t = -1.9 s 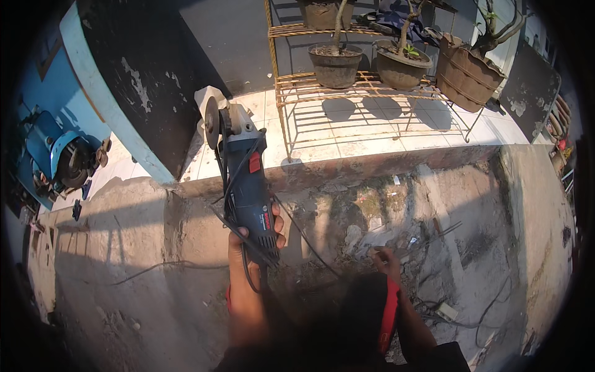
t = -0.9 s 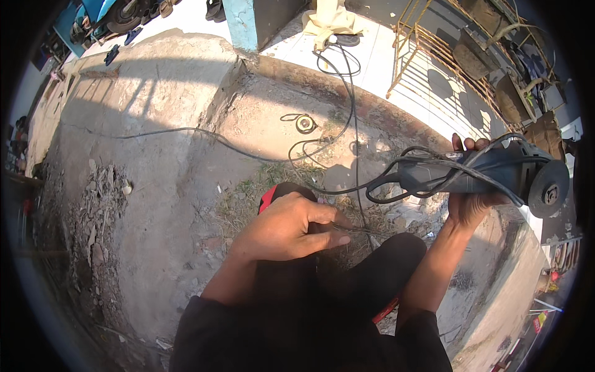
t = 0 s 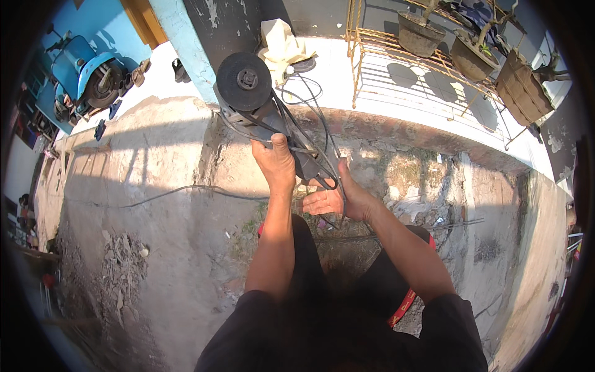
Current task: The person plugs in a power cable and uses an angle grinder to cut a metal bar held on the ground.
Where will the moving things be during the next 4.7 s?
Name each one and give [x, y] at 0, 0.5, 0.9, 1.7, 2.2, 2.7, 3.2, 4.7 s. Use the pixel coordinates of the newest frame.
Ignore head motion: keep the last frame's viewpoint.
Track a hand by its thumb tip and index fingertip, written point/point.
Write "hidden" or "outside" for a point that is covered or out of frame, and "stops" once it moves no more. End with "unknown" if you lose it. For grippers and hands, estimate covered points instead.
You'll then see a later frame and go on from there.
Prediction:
blue angle grinder: [270, 126] [320, 129] [262, 148] [219, 158] [227, 148] [245, 143] [196, 169] [240, 147]
black power cord with plug: [321, 163] [378, 53] [416, 150] [352, 157] [417, 132] [364, 206] [329, 246] [427, 343]
left hand: [279, 136]/[273, 124] [340, 166]/[302, 128] [234, 130]/[262, 132] [187, 163]/[217, 135] [232, 146]/[230, 144] [255, 132]/[240, 138] [188, 152]/[193, 160] [243, 131]/[242, 139]
right hand: [342, 158]/[309, 182] [398, 56]/[390, 66] [439, 188]/[422, 188] [345, 179]/[341, 187] [435, 73]/[417, 74] unknown

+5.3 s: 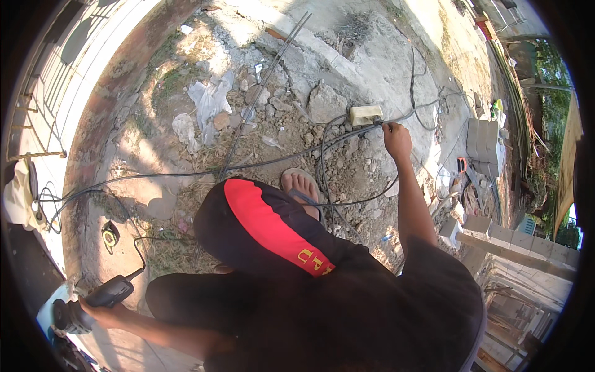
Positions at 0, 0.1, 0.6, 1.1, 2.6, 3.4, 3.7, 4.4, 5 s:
black power cord with plug: [377, 196] [370, 179] [369, 184] [367, 182] [374, 167] [376, 168] [378, 169] [378, 165] [379, 172]
right hand: [384, 124]/[388, 128] [380, 111]/[384, 116] [380, 115]/[385, 119] [378, 108]/[380, 108] [380, 104]/[380, 105] [372, 102]/[380, 101] [374, 105]/[381, 103] [372, 105]/[379, 103] [380, 107]/[387, 105]

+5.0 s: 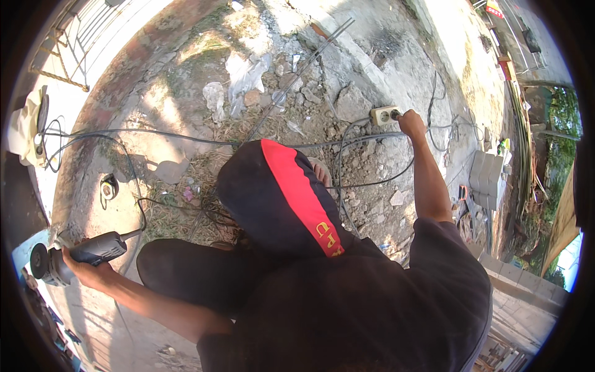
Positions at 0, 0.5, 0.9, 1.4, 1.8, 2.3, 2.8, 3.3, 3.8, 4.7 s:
blue angle grinder: [80, 254] [80, 257] [81, 258] [81, 255] [83, 259] [82, 257] [83, 259] [83, 260] [84, 259] [87, 237]
black power cord with plug: [389, 179] [391, 168] [393, 164] [394, 166] [395, 165] [395, 166] [396, 167] [396, 162] [394, 170] [394, 157]
left hand: [64, 246]/[70, 244] [64, 249]/[71, 247] [65, 252]/[72, 249] [64, 249]/[71, 245] [65, 253]/[72, 249] [65, 252]/[71, 247] [65, 255]/[72, 249] [64, 256]/[72, 251] [65, 254]/[73, 249] [72, 222]/[82, 214]
right hand: [400, 118]/[406, 118] [396, 114]/[402, 113] [399, 114]/[404, 113] [396, 113]/[400, 110] [399, 112]/[404, 112] [395, 111]/[402, 110] [394, 111]/[402, 111] [399, 110]/[406, 108] [398, 111]/[403, 112] [395, 101]/[408, 94]

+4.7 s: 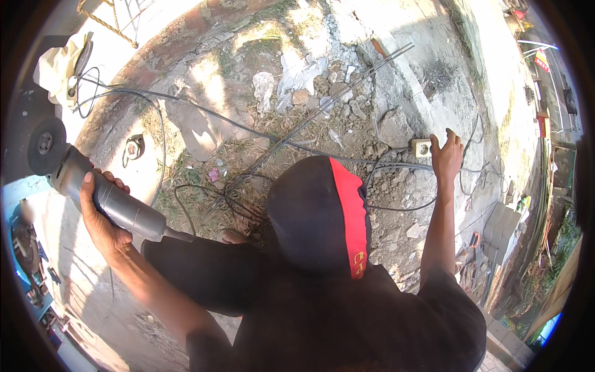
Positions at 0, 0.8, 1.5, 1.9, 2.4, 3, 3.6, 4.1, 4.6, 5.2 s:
blue angle grinder: [100, 193] [336, 94] [353, 109] [357, 112] [370, 105] [340, 118] [337, 117] stops
thin metal bars: [284, 141] [284, 141] [284, 141] [284, 141] [290, 132] [295, 130] stops
left hand: [88, 174]/[101, 169] [345, 146]/[339, 131] [363, 155]/[358, 146] [366, 158]/[354, 143] [290, 136]/[283, 130] [289, 138]/[291, 137] [291, 137]/[292, 138] [294, 133]/[292, 134] stops
right hand: [435, 135]/[448, 130] [350, 103]/[334, 96] [372, 111]/[352, 115] [365, 113]/[350, 121] [366, 122]/[369, 112] [347, 141]/[353, 129] [346, 138]/[352, 127] stops

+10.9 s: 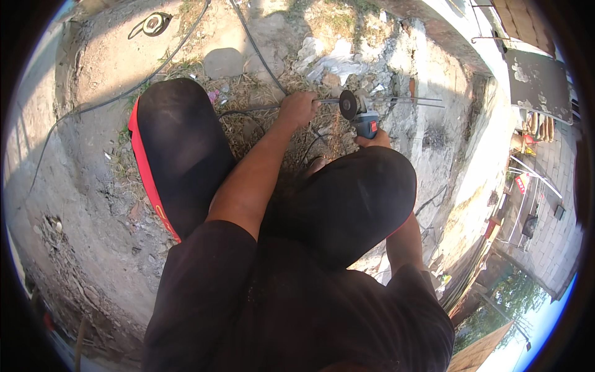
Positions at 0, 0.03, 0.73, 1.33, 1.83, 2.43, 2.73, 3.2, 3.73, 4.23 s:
blue angle grinder: [363, 119] [364, 119] [363, 116] [364, 118] [364, 114] [365, 116] [363, 125] [400, 140] [392, 141] [403, 170]
thin metal bars: [322, 101] [322, 101] [322, 101] [322, 101] [322, 99] [321, 99] [301, 90] [280, 93] [252, 97] [270, 87]
left hand: [318, 103]/[313, 103] [318, 103]/[313, 104] [318, 103]/[312, 104] [319, 103]/[314, 101] [319, 102]/[313, 102] [319, 102]/[314, 102] [321, 92]/[315, 91] [308, 87]/[304, 77] [245, 103]/[240, 95] [261, 92]/[259, 86]
right hand: [359, 139]/[365, 134] [359, 139]/[365, 134] [358, 136]/[365, 133] [357, 138]/[364, 136] [358, 134]/[364, 133] [359, 138]/[365, 135] [360, 146]/[368, 144] [389, 148]/[386, 149] [418, 147]/[388, 135] [424, 175]/[403, 161]

